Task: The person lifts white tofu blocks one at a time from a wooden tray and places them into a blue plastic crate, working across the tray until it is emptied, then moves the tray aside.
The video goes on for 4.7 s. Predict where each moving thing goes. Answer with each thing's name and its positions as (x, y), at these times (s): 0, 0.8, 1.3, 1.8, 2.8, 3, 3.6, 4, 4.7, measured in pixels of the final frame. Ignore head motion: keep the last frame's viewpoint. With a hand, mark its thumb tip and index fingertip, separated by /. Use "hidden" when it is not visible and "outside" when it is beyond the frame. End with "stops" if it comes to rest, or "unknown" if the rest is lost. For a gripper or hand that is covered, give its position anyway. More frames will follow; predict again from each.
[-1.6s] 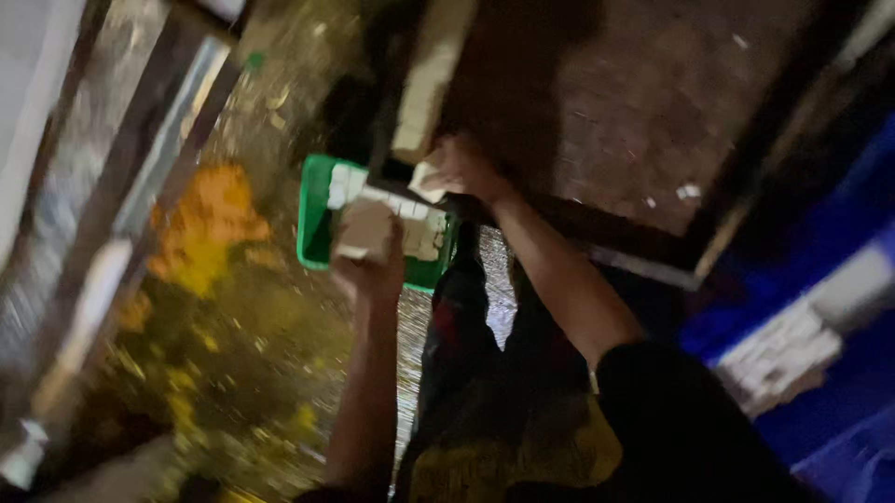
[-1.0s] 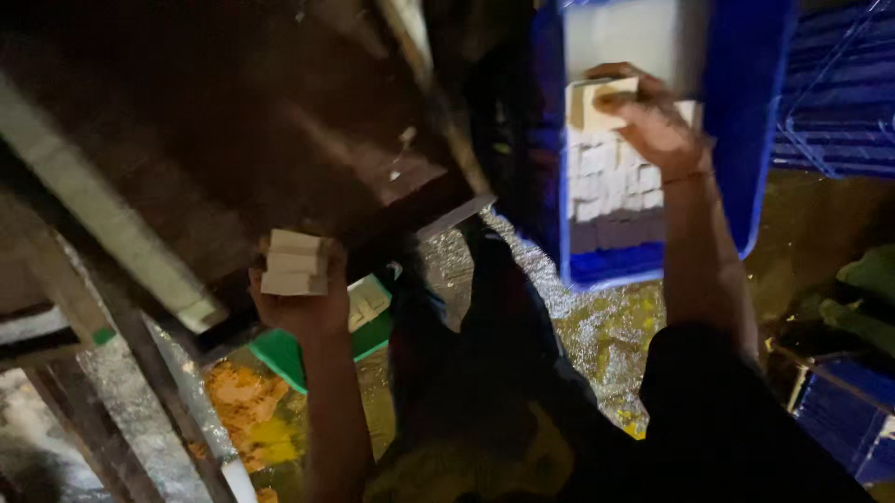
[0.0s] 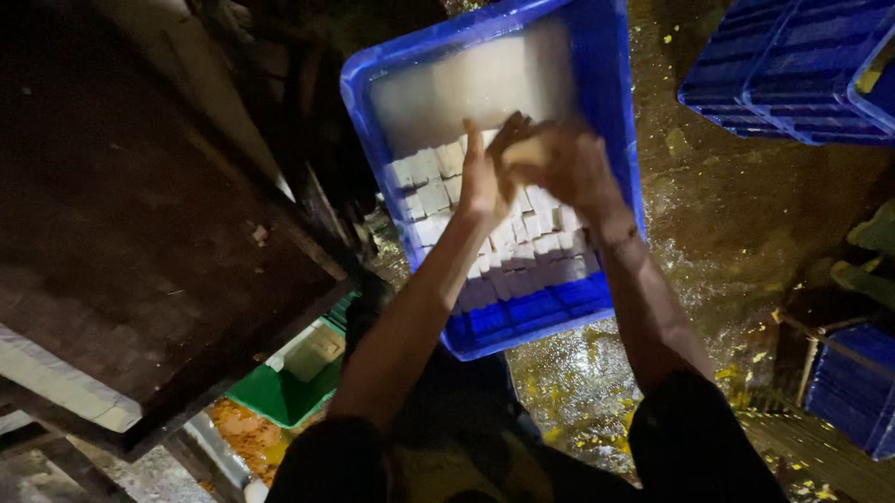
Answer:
stack of three white tofu blocks: (529, 154) (526, 133) (526, 133) (526, 133) (526, 133) (526, 133) (526, 133) (526, 133) hidden
white tofu block: hidden hidden hidden hidden outside (470, 127) (572, 126) (541, 132) hidden
left hand: (475, 102)/(517, 93) (434, 190)/(425, 151) (14, 358)/outside (31, 360)/outside (88, 366)/(59, 360) (109, 411)/(77, 410) (262, 451)/(252, 444) (294, 449)/(290, 442) (340, 479)/(348, 470)
right hand: (508, 161)/(525, 128) (527, 39)/(536, 16) outside unknown

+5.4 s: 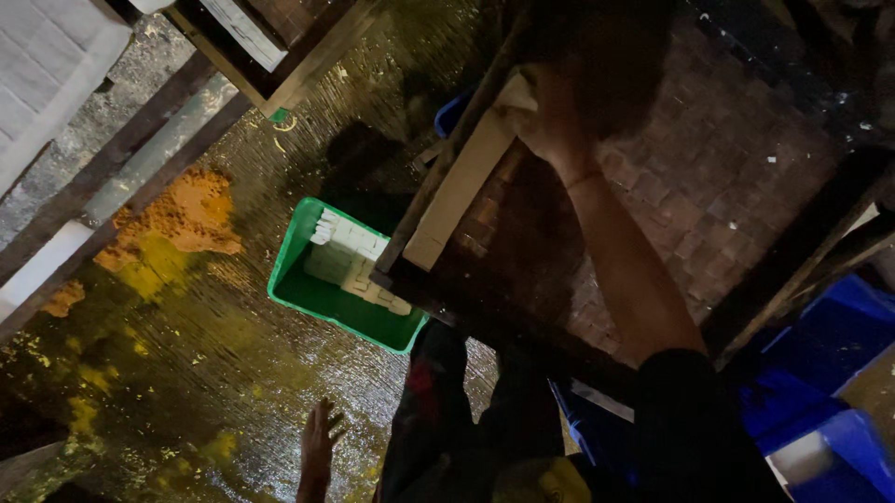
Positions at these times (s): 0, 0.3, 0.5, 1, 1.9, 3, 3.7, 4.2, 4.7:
long stack of white tofu blocks: (512, 103) (498, 125) (491, 139) (431, 225) (377, 285) (391, 319) (478, 320) (685, 456) (750, 484)
white tofu block: (424, 250) (424, 250) (424, 250) (424, 250) (424, 250) (418, 248) (693, 387) (742, 407) (796, 447)
left hand: (318, 404)/(326, 393) (319, 380)/(327, 371) (343, 310)/(345, 291) (395, 212)/(417, 191) (348, 283)/(368, 256) (365, 302)/(386, 273) (460, 285)/(499, 273) (654, 412)/(694, 423) (734, 445)/(754, 460)
right hand: (501, 96)/(521, 44) (485, 140)/(497, 113) (485, 159)/(508, 105) (458, 156)/(475, 134) (426, 226)/(439, 184) (404, 256)/(411, 227) (685, 388)/(705, 363) (742, 387)/(754, 383) (762, 474)/(801, 442)

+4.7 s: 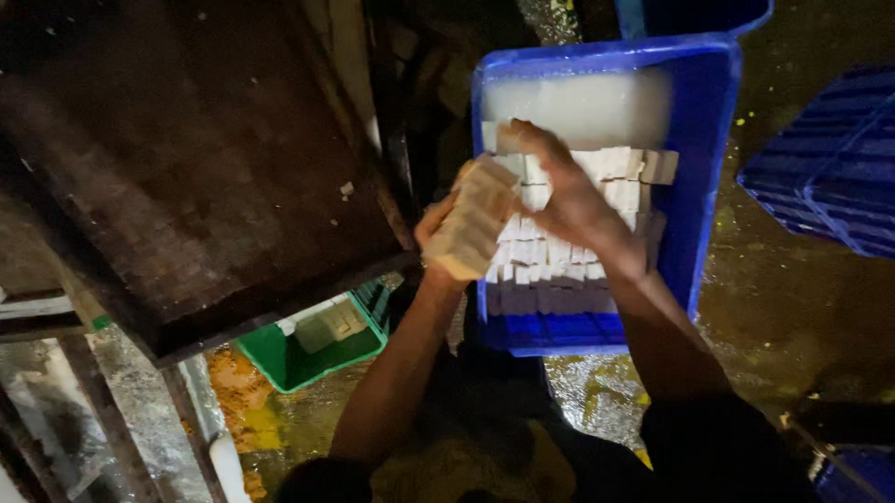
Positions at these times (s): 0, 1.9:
long stack of white tofu blocks: (473, 218) (522, 148)
left hand: (447, 200)/(474, 190) (251, 298)/(233, 289)
right hand: (497, 191)/(504, 125) (384, 214)/(405, 168)

